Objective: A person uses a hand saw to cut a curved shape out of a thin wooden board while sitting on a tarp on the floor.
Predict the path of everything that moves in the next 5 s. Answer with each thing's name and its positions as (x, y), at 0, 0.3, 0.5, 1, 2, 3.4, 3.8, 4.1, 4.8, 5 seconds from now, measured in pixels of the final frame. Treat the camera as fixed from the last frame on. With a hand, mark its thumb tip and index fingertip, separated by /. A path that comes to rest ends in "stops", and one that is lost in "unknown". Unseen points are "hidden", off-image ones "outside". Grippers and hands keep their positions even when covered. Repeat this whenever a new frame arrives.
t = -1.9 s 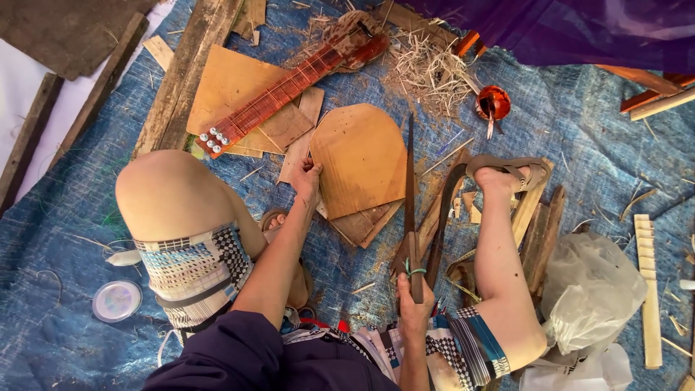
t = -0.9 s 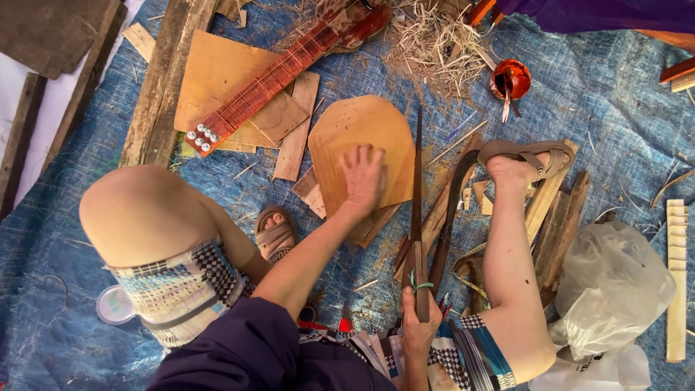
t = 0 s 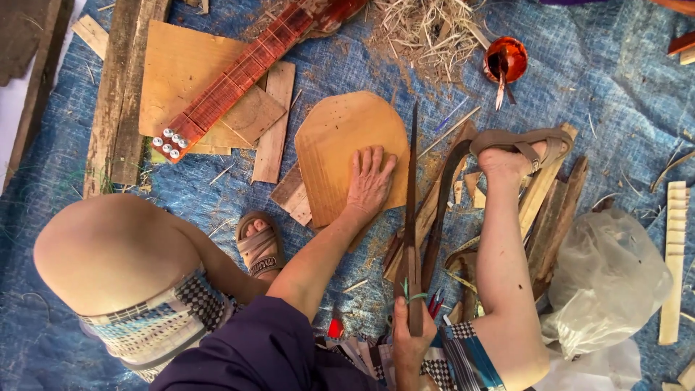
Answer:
hand saw with wooden handle: (410, 237) (413, 219) (413, 213) (412, 247) (411, 200) (408, 209) (410, 194) (410, 216) (412, 243) (414, 207)
left hand: (387, 175)/(389, 157) (384, 181)/(384, 176) stops
right hand: (399, 304)/(396, 312) (403, 283)/(399, 294) (403, 275)/(400, 288) (402, 309)/(398, 318) (403, 262)/(397, 278) (394, 271)/(391, 283) (398, 252)/(391, 265) (396, 283)/(392, 287) (404, 308)/(399, 322) (406, 269)/(400, 285)

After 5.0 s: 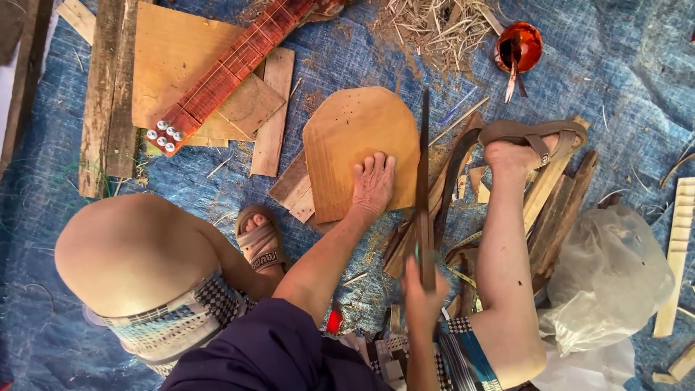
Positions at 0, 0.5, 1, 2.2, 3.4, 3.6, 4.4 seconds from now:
arch-shaped wooden board: (361, 152) (365, 148) (364, 147) (372, 153) (369, 137) (370, 134) (373, 128)
hand saw with wooden handle: (424, 204) (426, 190) (426, 199) (418, 228) (428, 178) (422, 237) (417, 251)
left hand: (388, 173)/(388, 166) (387, 170)/(389, 164) (385, 169)/(388, 163) (371, 158)/(370, 152) (400, 162)/(394, 153) (399, 159)/(393, 151) (399, 153)/(392, 146)
right hand: (413, 267)/(406, 283) (409, 256)/(408, 262) (412, 268)/(410, 280) (391, 288)/(388, 296) (417, 240)/(412, 253) (409, 300)/(402, 312) (402, 319)/(394, 329)

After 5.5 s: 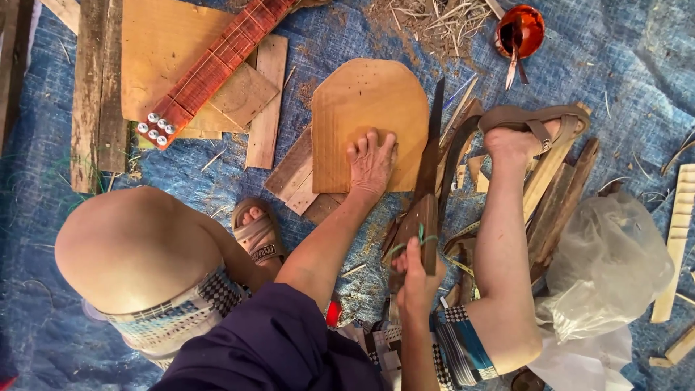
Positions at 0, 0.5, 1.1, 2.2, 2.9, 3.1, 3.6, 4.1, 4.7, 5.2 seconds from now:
arch-shaped wooden board: (369, 127) (369, 127) (380, 140) (325, 119) (330, 126) (346, 128) (356, 128) (352, 118) stops
hand saw with wooden handle: (426, 189) (419, 220) (421, 238) (392, 192) (403, 195) (414, 202) (420, 197) (425, 212) (423, 225) (422, 224)
left hand: (392, 146)/(384, 143) (391, 143)/(386, 139) (390, 148)/(386, 142) (341, 142)/(329, 122) (293, 135)/(277, 136) (305, 135)/(291, 136) (389, 145)/(382, 134) (390, 141)/(385, 137) (382, 145)/(388, 132) (381, 146)/(391, 131)
right hand: (412, 248)/(404, 262) (406, 282)/(401, 286) (408, 291)/(401, 300) (382, 259)/(382, 264) (399, 260)/(399, 272) (405, 268)/(405, 277) (408, 261)/(409, 273) (423, 287)/(420, 296) (419, 300)/(416, 305) (416, 296)/(414, 297)

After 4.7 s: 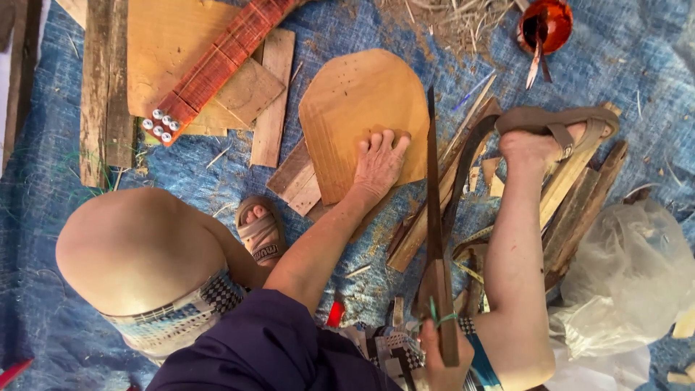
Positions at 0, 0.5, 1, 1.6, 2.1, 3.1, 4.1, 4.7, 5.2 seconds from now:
arch-shaped wooden board: (364, 124) (364, 125) (362, 125) (367, 128) (370, 123) (374, 129) (377, 127) (381, 121) (379, 131)
hand saw with wooden handle: (435, 241) (435, 240) (431, 195) (430, 205) (439, 230) (443, 247) (444, 185) (434, 246) (431, 268)
left hand: (396, 153)/(402, 140) (394, 154)/(405, 138) (394, 155)/(405, 139) (399, 156)/(410, 141) (400, 155)/(412, 141) (404, 158)/(416, 143) (406, 162)/(419, 149) (404, 160)/(419, 148) (405, 165)/(420, 154)
right hand: (428, 320)/(425, 324) (425, 316)/(423, 316) (424, 274)/(422, 285) (418, 279)/(415, 282) (430, 312)/(428, 318) (435, 317)/(431, 327) (431, 262)/(427, 268) (421, 321)/(414, 333) (417, 342)/(411, 343)

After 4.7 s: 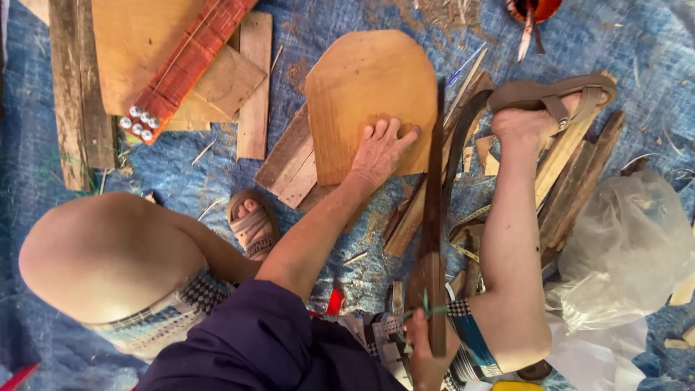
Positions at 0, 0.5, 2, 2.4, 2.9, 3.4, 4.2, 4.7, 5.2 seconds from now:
arch-shaped wooden board: (371, 106) (370, 117) (368, 110) (372, 115) (373, 113) (367, 122) (352, 110) (347, 107) (346, 104)
hand saw with wooden handle: (431, 234) (429, 255) (437, 175) (439, 168) (428, 204) (462, 205) (471, 224) (467, 221) (464, 218)
left hand: (397, 146)/(412, 132) (399, 151)/(413, 139) (399, 143)/(414, 134) (402, 149)/(415, 137) (381, 138)/(395, 119) (319, 131)/(305, 112) (293, 105)/(290, 94) (283, 102)/(285, 95) (279, 101)/(283, 95)
right hand: (420, 309)/(414, 321) (417, 330)/(411, 330) (425, 246)/(416, 267) (419, 242)/(415, 257) (401, 275)/(399, 279) (415, 272)/(415, 282) (429, 274)/(422, 280) (427, 272)/(422, 274) (426, 270)/(421, 271)

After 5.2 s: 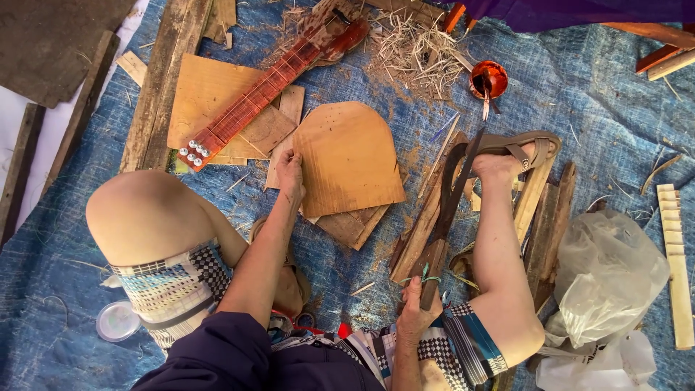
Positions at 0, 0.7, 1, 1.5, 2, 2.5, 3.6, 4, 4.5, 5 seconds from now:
left hand: (298, 154)/(301, 151) (295, 152)/(301, 148) (295, 154)/(301, 148) (295, 156)/(299, 154) (298, 157)/(302, 166) (293, 162)/(300, 168) (303, 168)/(297, 166) (307, 160)/(302, 159) (286, 170)/(287, 161) (385, 179)/(384, 167)

